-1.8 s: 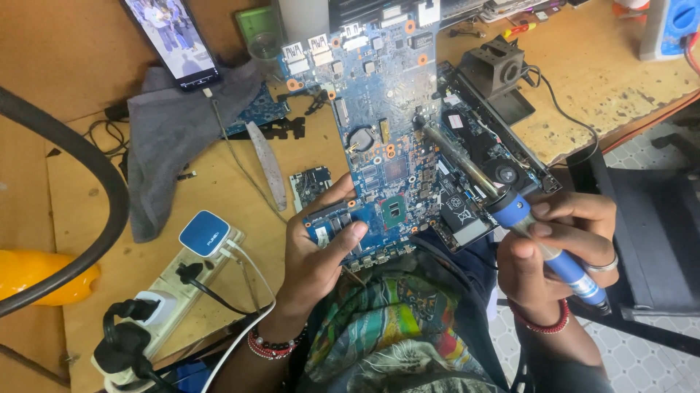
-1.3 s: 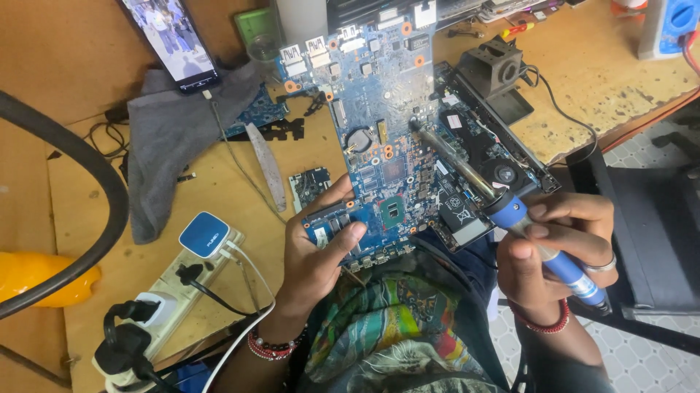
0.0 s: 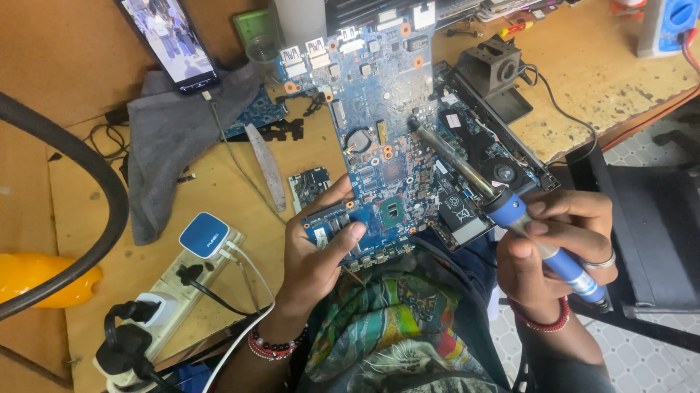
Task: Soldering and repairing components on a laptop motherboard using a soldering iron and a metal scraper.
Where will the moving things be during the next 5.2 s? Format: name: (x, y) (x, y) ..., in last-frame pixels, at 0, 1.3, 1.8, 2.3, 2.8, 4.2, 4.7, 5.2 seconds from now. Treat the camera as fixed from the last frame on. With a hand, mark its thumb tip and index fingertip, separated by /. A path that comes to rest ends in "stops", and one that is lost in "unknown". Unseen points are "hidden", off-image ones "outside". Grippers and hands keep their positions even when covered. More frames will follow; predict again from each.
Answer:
blue laptop motherboard: (378, 140) (378, 139) (379, 138) (378, 139) (379, 140) (323, 115) (330, 121) (350, 126)
blue-handled soldering iron: (506, 209) (508, 208) (512, 207) (509, 208) (510, 208) (696, 144) (571, 91) (543, 78)
left hand: (356, 228)/(348, 182) (356, 229)/(346, 182) (356, 227)/(347, 182) (356, 227)/(347, 182) (356, 228)/(347, 182) (333, 209)/(300, 171) (341, 211)/(311, 171) (351, 214)/(325, 173)
right hand: (524, 242)/(536, 234) (527, 242)/(538, 234) (529, 241)/(541, 234) (528, 241)/(538, 234) (529, 242)/(539, 231) (699, 152)/outside (576, 89)/(581, 91) (557, 119)/(554, 84)

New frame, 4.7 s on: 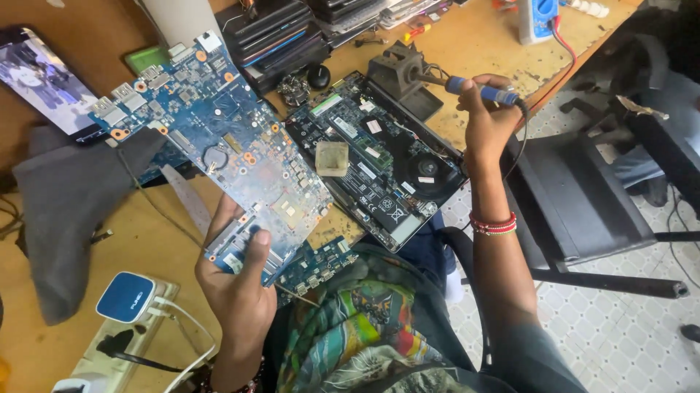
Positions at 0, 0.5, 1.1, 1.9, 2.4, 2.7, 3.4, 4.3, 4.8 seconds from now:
blue laptop motherboard: (235, 151) (257, 151) (259, 151) (259, 151) (258, 153) stops
blue-handled soldering iron: (457, 85) (427, 78) (437, 83) stops
left hand: (263, 238)/(229, 202) (275, 239)/(244, 201) (275, 239)/(245, 202) (276, 236)/(245, 200) (275, 238)/(243, 202) (274, 240)/(241, 204) stops
right hand: (463, 82)/(468, 83) (448, 112)/(440, 81) (455, 160)/(472, 112) (460, 180)/(496, 138) (466, 185)/(502, 145) (464, 182)/(499, 150) (465, 184)/(498, 150) (456, 194)/(492, 168) (459, 198)/(502, 176)

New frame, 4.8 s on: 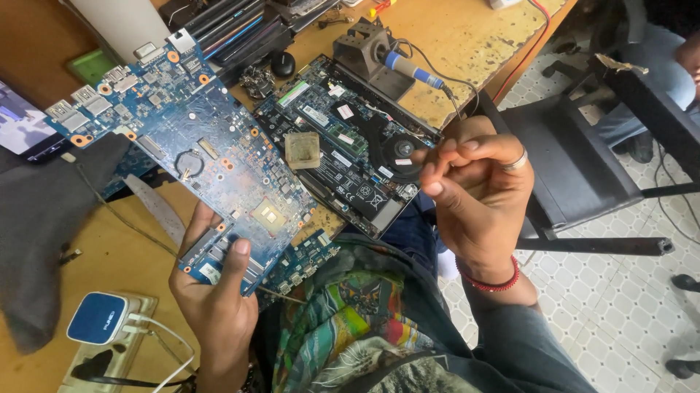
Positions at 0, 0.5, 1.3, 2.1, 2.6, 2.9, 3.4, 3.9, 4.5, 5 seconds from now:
blue laptop motherboard: (212, 156) (211, 157) (215, 157) (232, 170) (228, 173) (224, 172) (226, 173) (210, 176) (229, 171) (239, 166)
left hand: (242, 246)/(203, 211) (241, 246)/(202, 211) (249, 247)/(222, 207) (248, 261)/(215, 222) (247, 263)/(212, 223) (247, 264)/(213, 224) (247, 264)/(212, 224) (250, 261)/(219, 222) (240, 263)/(225, 218) (246, 268)/(227, 220)
right hand: (427, 183)/(468, 157) (438, 184)/(468, 155) (427, 195)/(490, 133) (413, 240)/(438, 189) (420, 230)/(450, 188) (415, 228)/(438, 185) (414, 230)/(439, 191) (406, 224)/(441, 184) (412, 199)/(431, 198) (323, 230)/(324, 219)

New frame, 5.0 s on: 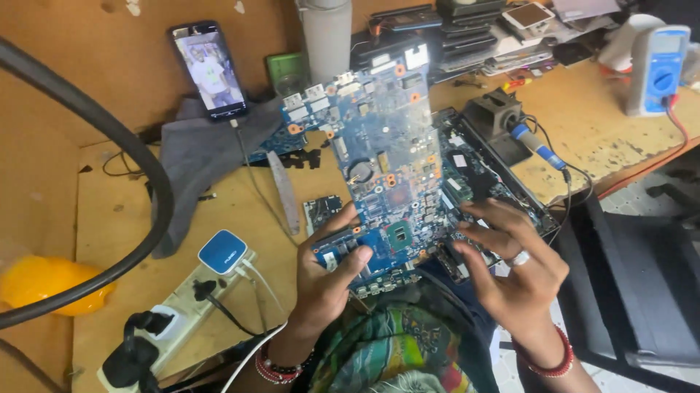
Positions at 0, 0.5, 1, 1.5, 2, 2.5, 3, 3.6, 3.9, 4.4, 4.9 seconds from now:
blue laptop motherboard: (383, 170) (361, 161) (372, 173) (368, 185) (430, 167) (440, 156) (433, 159) (325, 190) (329, 179) (371, 184) (378, 182)
blue-handled soldering iron: (521, 131) (521, 131) (521, 131) (521, 131) (521, 131) (521, 131) (521, 131) (521, 131) (521, 131) (524, 129) (560, 134)
left hand: (360, 253)/(350, 210) (357, 266)/(340, 205) (364, 284)/(356, 222) (358, 286)/(355, 230) (428, 300)/(429, 242) (394, 270)/(391, 227) (390, 268)/(386, 221) (351, 248)/(323, 203) (343, 240)/(329, 210) (354, 237)/(349, 238) (359, 246)/(362, 211)
right hand: (450, 243)/(456, 234) (408, 263)/(418, 219) (437, 256)/(438, 225) (437, 261)/(440, 235) (478, 230)/(478, 259) (482, 231)/(486, 261) (474, 233)/(462, 258) (444, 216)/(421, 226) (542, 155)/(530, 141) (559, 149)/(554, 141) (611, 149)/(591, 150)

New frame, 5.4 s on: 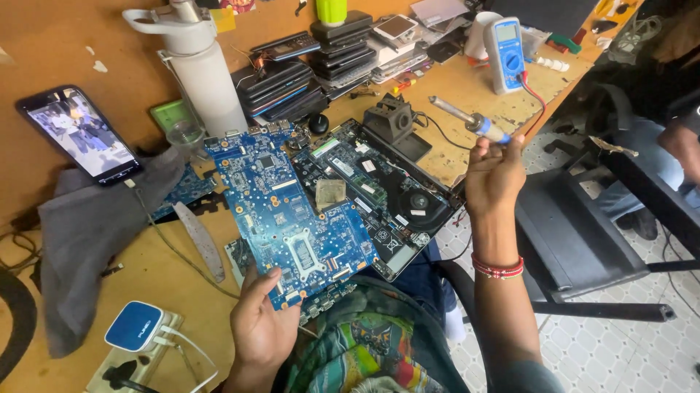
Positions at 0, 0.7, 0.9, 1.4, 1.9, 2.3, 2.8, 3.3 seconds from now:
blue laptop motherboard: (285, 205) (295, 209) (306, 207) (305, 204) (310, 208) (309, 209) (312, 213) (314, 217)
blue-handled soldering iron: (481, 126) (458, 174) (425, 222) (380, 247) (376, 249) (372, 251) stops
left hand: (274, 273)/(259, 255) (297, 273)/(304, 272) (303, 273)/(302, 289) (305, 276)/(310, 288) (305, 279)/(314, 283) (304, 279)/(315, 272) (305, 278)/(316, 280) (307, 276)/(315, 280)
right hand: (520, 135)/(508, 134) (484, 207)/(507, 186) (433, 253)/(472, 237) (401, 274)/(435, 254) (398, 275)/(431, 254) (396, 277)/(428, 259) (396, 274)/(427, 257) (392, 274)/(421, 260)

